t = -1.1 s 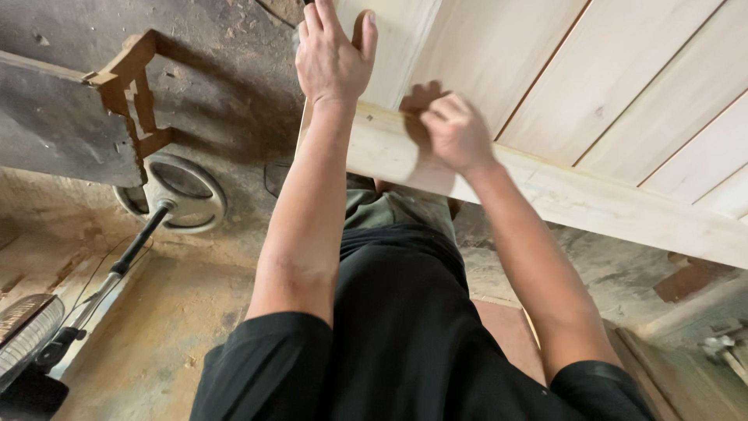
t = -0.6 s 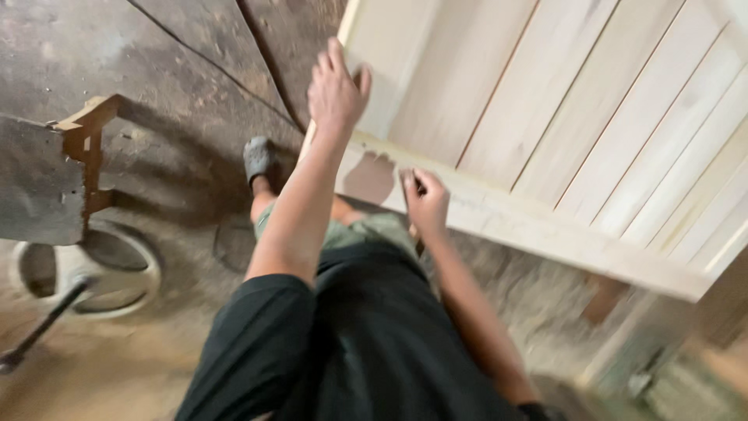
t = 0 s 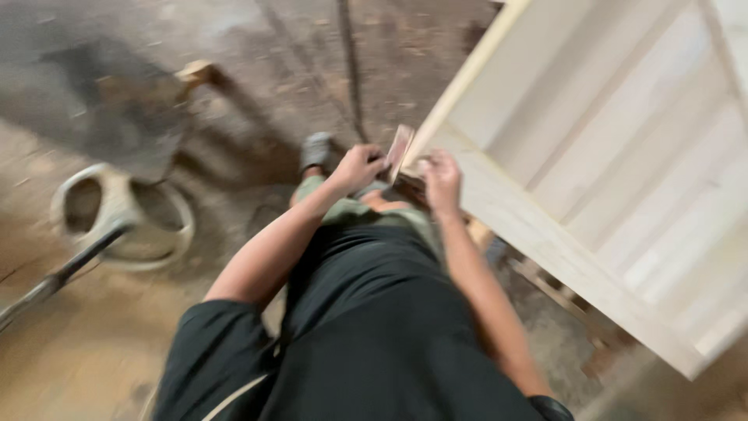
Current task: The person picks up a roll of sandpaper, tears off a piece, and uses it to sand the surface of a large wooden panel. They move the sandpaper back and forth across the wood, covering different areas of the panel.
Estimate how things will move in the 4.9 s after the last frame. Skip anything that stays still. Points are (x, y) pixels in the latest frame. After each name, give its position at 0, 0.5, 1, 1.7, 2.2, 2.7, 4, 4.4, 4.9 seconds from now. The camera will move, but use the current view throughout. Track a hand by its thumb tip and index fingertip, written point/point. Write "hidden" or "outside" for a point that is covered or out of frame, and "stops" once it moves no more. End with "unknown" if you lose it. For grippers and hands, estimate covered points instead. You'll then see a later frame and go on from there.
large wooden door panel: (619, 164) (619, 164) (619, 164) (619, 164) (619, 164) (619, 164) (646, 189) stops
small sandpaper block: (400, 152) (154, 116) stops
left hand: (383, 163)/(383, 160) (168, 124)/(174, 128) (320, 177)/(309, 161) (389, 247)/(387, 231) (459, 354)/(453, 351) (524, 391)/(522, 398) (534, 238)/(529, 252) (519, 232)/(499, 239) (523, 230)/(507, 232)
right hand: (424, 164)/(433, 152) (413, 199)/(438, 171) (394, 235)/(416, 222) (359, 364)/(352, 360) (487, 366)/(487, 358) (610, 376)/(613, 369) (631, 320)/(621, 303) (639, 319)/(631, 300) (637, 319)/(624, 300)

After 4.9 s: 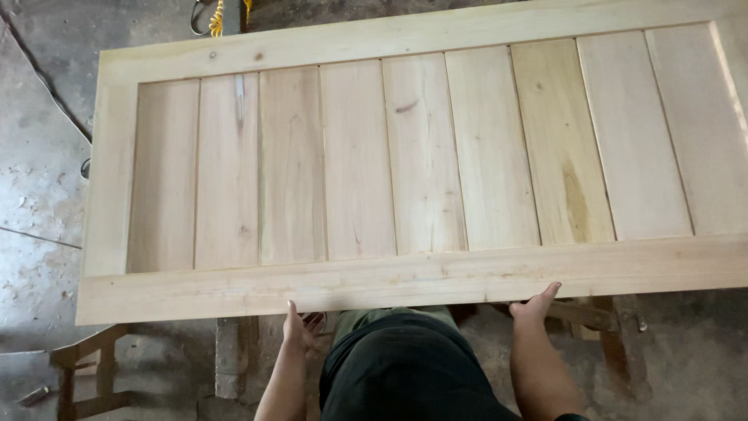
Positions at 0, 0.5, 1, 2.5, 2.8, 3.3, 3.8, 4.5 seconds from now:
large wooden door panel: (421, 158) (422, 156) (425, 160) (427, 176) (425, 177) (423, 174) (424, 159) (426, 159)
left hand: (288, 298)/(307, 305) (351, 301)/(342, 314) (400, 174)/(388, 155) (413, 142)/(392, 120) (412, 141)/(391, 120) (382, 183)/(364, 160) (286, 300)/(256, 294) (270, 284)/(285, 282)
right hand: (565, 278)/(545, 264) (565, 282)/(544, 272) (471, 234)/(502, 226) (458, 244)/(492, 229) (458, 244)/(491, 229) (452, 232)/(486, 222) (582, 292)/(584, 304) (571, 269)/(555, 260)

